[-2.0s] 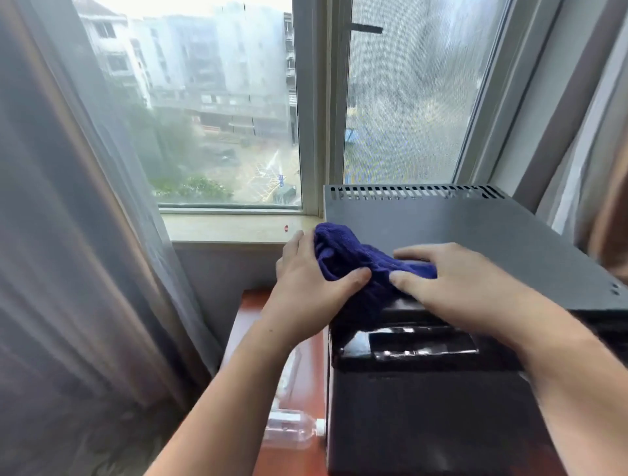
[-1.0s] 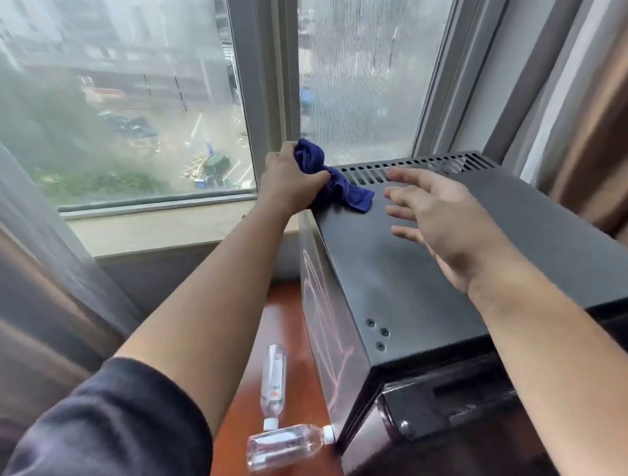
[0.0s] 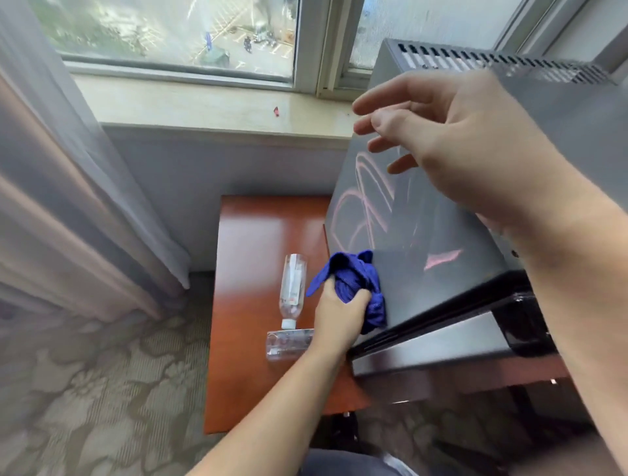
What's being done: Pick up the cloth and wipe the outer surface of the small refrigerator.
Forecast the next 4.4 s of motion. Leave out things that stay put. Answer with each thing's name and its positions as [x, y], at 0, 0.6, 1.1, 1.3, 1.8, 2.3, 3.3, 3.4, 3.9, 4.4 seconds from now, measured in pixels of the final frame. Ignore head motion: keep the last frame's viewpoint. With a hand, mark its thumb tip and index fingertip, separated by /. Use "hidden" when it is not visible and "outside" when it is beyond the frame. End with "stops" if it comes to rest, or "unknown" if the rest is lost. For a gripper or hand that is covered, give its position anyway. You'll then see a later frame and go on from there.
blue cloth: [353, 283] [440, 237] [365, 211] [385, 254] [385, 130] [360, 121] [353, 106] [349, 129] [370, 155] [348, 182]
left hand: [367, 296]/[359, 283] [479, 253]/[438, 196] [377, 212]/[365, 202] [407, 264]/[384, 240] [399, 131]/[381, 109] [370, 119]/[363, 114] [362, 107]/[353, 102] [356, 139]/[348, 135] [382, 166]/[371, 147] [358, 187]/[351, 186]
right hand: [381, 117]/[358, 117] [464, 121]/[439, 119] [444, 177]/[412, 167] [462, 125]/[433, 124] [468, 111]/[443, 87] [451, 122]/[432, 105] [441, 123]/[430, 103] [442, 122]/[429, 105] [435, 123]/[412, 107] [341, 120]/[318, 136]

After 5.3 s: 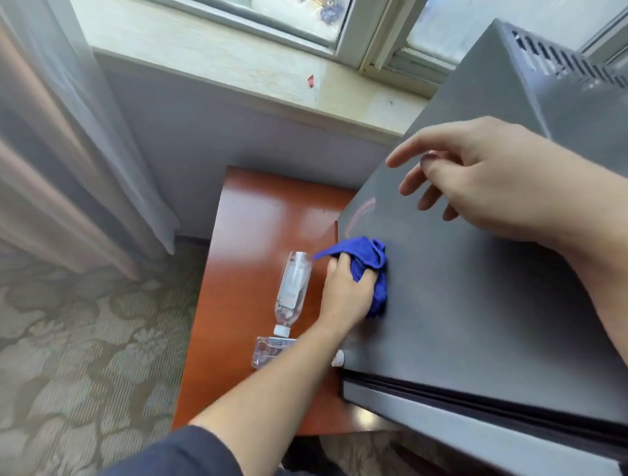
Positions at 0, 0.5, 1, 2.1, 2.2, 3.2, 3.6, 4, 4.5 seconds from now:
blue cloth: [363, 265] [360, 202] [356, 303] [332, 356] [331, 357] [347, 359] [380, 349] [356, 357] [352, 356]
clear plastic bottle with white cap: [273, 352] [273, 352] [273, 352] [273, 352] [273, 352] [264, 340] [279, 292] [290, 296] [290, 296]
left hand: [374, 270]/[362, 257] [368, 207]/[360, 198] [354, 308]/[355, 299] [336, 368]/[334, 358] [334, 372]/[333, 357] [271, 352]/[265, 323] [265, 313]/[274, 281] [348, 337]/[352, 329] [369, 360]/[364, 355]
right hand: [430, 153]/[386, 167] [425, 174]/[377, 181] [323, 389]/[313, 365] [336, 374]/[315, 382] [332, 378]/[313, 385] [358, 354]/[349, 353] [397, 342]/[377, 331] [362, 342]/[349, 336] [351, 381]/[337, 377]

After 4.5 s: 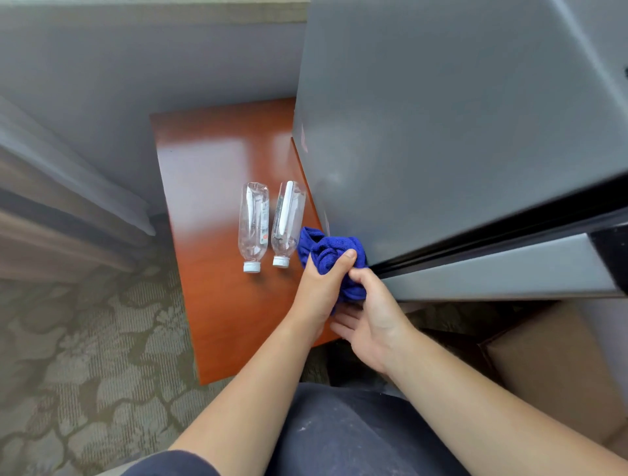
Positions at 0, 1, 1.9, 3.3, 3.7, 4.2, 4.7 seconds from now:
blue cloth: [336, 258] [307, 207] [286, 147] [302, 118] [291, 134] [314, 180] hidden
left hand: [352, 255]/[348, 253] [323, 214]/[321, 202] [305, 156]/[306, 129] [305, 101]/[304, 102] [297, 122]/[299, 125] [330, 181]/[326, 183] unknown
right hand: [340, 279]/[328, 281] [324, 293]/[319, 293] [316, 274]/[306, 268] [304, 224]/[310, 202] [303, 224]/[310, 208] [330, 192]/[314, 197] unknown

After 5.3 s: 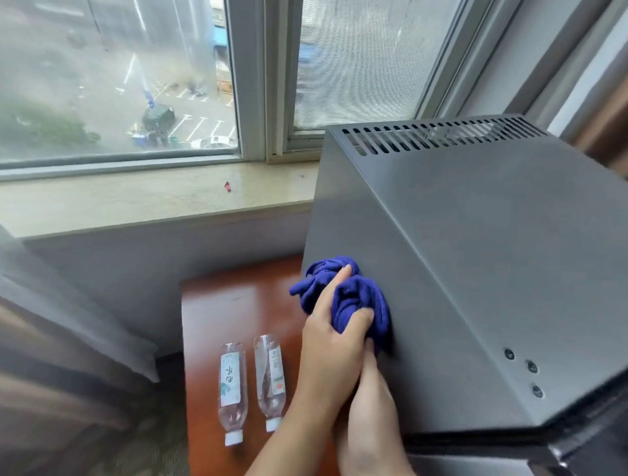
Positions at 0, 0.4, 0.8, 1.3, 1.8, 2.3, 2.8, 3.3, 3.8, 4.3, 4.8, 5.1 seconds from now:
blue cloth: hidden hidden hidden [555, 244] [622, 336] outside [480, 224] outside outside [479, 133] [497, 173] [613, 185]

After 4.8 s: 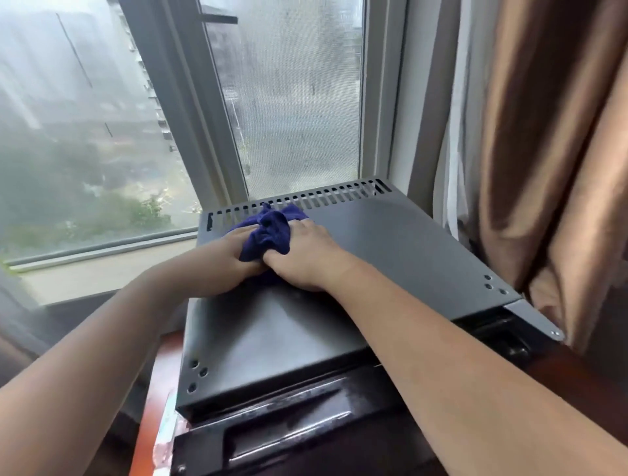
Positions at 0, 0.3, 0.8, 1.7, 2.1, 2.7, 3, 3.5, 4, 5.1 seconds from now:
blue cloth: [269, 236] [382, 232] [398, 190] [238, 231] [264, 330] [321, 349] [193, 354] [178, 337] [191, 248] [203, 364]
left hand: [275, 262]/[292, 246] [384, 259]/[400, 241] [386, 212]/[393, 209] [223, 268]/[231, 264] [261, 388]/[282, 343] [293, 403]/[299, 330] [188, 402]/[198, 331] [180, 413]/[181, 350] [200, 294]/[206, 267] [223, 422]/[228, 401]
right hand: [264, 250]/[287, 233] [383, 248]/[396, 236] [389, 201]/[408, 200] [226, 256]/[252, 235] [253, 385]/[275, 337] [277, 421]/[319, 359] [153, 412]/[186, 393] [151, 397]/[174, 314] [183, 282]/[199, 247] [206, 395]/[216, 383]

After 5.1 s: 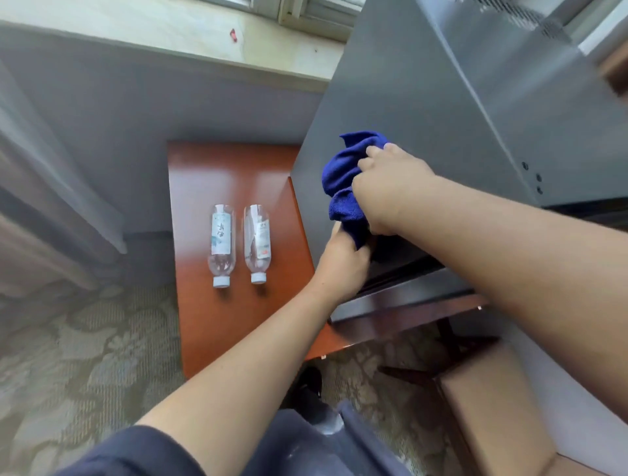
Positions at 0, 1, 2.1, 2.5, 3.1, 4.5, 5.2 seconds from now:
blue cloth: [349, 182] [316, 294] hidden hidden [375, 172] [307, 114] [388, 63]
left hand: [370, 241]/[373, 224] [330, 345]/[338, 344] unknown
right hand: [366, 213]/[367, 204] [326, 311]/[326, 292] unknown

